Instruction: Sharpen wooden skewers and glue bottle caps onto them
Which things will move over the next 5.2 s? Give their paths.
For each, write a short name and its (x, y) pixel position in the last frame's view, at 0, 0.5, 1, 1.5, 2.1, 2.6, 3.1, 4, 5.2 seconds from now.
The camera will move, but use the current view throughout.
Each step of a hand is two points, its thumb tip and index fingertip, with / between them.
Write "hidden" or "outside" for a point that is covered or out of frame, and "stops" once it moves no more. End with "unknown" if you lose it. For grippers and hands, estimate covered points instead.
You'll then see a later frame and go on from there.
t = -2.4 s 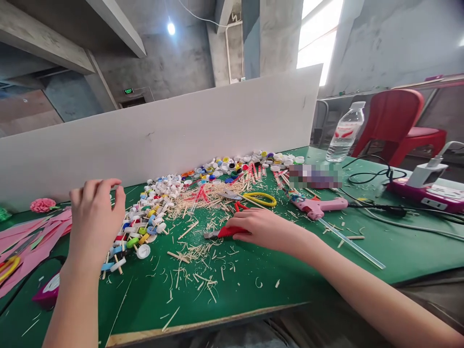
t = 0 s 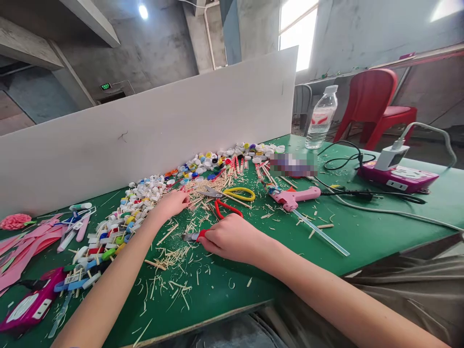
red utility knife: (202, 237) (201, 237) (200, 237) (201, 237) (200, 237) (198, 240) (202, 237) (203, 237) (195, 224)
wooden skewer: hidden hidden hidden hidden hidden (178, 199) (171, 172) (168, 176) (176, 203)
left hand: (186, 203)/(185, 207) (182, 204)/(180, 207) (180, 207)/(178, 212) (181, 206)/(178, 209) (181, 211)/(182, 216) (172, 206)/(171, 210) (176, 189)/(174, 188) (176, 186)/(176, 180) (169, 222)/(173, 209)
right hand: (203, 238)/(219, 246) (198, 243)/(216, 248) (199, 243)/(217, 249) (199, 244)/(216, 249) (199, 246)/(215, 250) (196, 235)/(207, 238) (206, 237)/(212, 234) (207, 243)/(212, 235) (197, 232)/(200, 222)

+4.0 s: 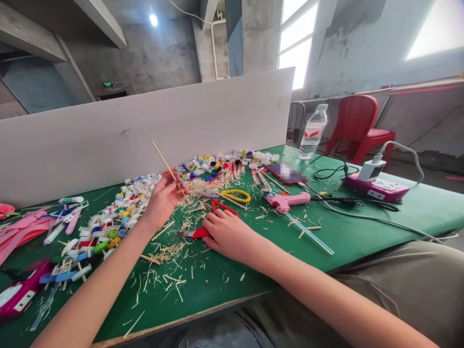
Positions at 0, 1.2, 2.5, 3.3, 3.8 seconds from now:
red utility knife: (199, 233) (193, 219) (242, 174) (241, 178) (240, 181)
wooden skewer: (170, 171) (178, 197) (174, 183) (189, 195) (165, 181)
left hand: (177, 181)/(178, 175) (170, 213)/(173, 202) (183, 196)/(181, 193) (198, 203)/(198, 206) (178, 192)/(175, 195)
right hand: (204, 238)/(208, 231) (196, 226)/(198, 217) (241, 178)/(242, 179) (240, 181)/(241, 181) (239, 183)/(241, 183)

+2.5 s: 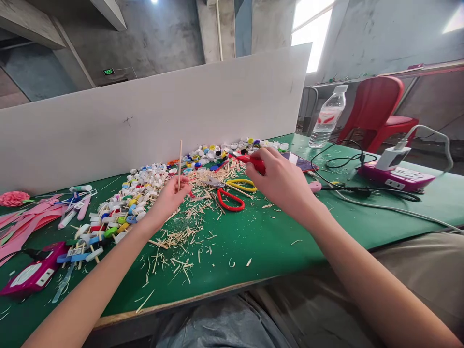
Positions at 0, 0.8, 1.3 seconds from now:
wooden skewer: (180, 171) (196, 183) (171, 169)
left hand: (189, 184)/(188, 182) (205, 191)/(204, 195) (184, 180)/(181, 184)

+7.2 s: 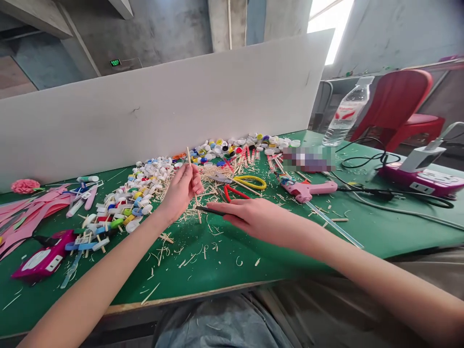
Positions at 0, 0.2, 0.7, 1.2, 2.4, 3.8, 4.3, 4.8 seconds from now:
red utility knife: (216, 212) (215, 213) (211, 212) (216, 226) (209, 225) (209, 215) stops
left hand: (194, 164)/(197, 170) (189, 164)/(193, 173) (193, 164)/(197, 178) (198, 166)/(199, 181) (194, 167)/(199, 177) (185, 164)/(190, 174) stops
right hand: (227, 218)/(205, 208) (224, 218)/(202, 205) (228, 221)/(203, 208) (230, 227)/(206, 217) (220, 224)/(197, 214) (218, 222)/(202, 208) (222, 222)/(201, 207) (216, 220)/(198, 207)

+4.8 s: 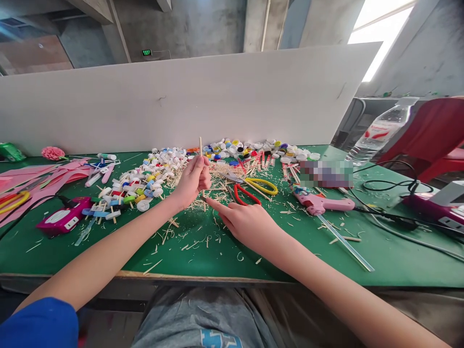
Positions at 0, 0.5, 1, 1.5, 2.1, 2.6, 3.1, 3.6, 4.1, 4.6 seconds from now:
red utility knife: (218, 208) (218, 210) (222, 222) (218, 210) (218, 210) (218, 212) (217, 217) (217, 208) (215, 218) (217, 210)
left hand: (205, 156)/(207, 166) (204, 155)/(208, 166) (200, 155)/(204, 164) (203, 155)/(207, 166) (210, 160)/(209, 177) (203, 156)/(207, 177) (203, 152)/(203, 173) (205, 153)/(202, 175) (213, 160)/(209, 181) (208, 155)/(204, 177)
right hand: (225, 214)/(208, 199) (226, 218)/(209, 200) (228, 226)/(212, 210) (233, 217)/(208, 199) (228, 219)/(210, 201) (228, 221)/(209, 203) (225, 222)/(210, 206) (232, 216)/(208, 199) (224, 220)/(205, 209) (228, 217)/(208, 200)

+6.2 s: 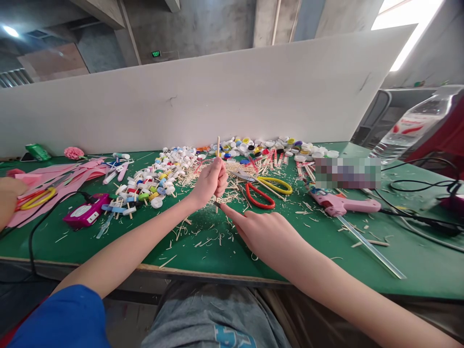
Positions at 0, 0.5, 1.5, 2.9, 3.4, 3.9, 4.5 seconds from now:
left hand: (224, 155)/(219, 176) (231, 162)/(224, 182) (215, 153)/(212, 173) (219, 153)/(213, 176) (215, 151)/(211, 174) (210, 151)/(209, 173) (215, 152)/(213, 175)
right hand: (249, 226)/(223, 204) (239, 226)/(221, 209) (239, 216)/(219, 197) (234, 212)/(236, 214) (233, 212)/(236, 218) (238, 209)/(225, 195) (240, 212)/(226, 199)

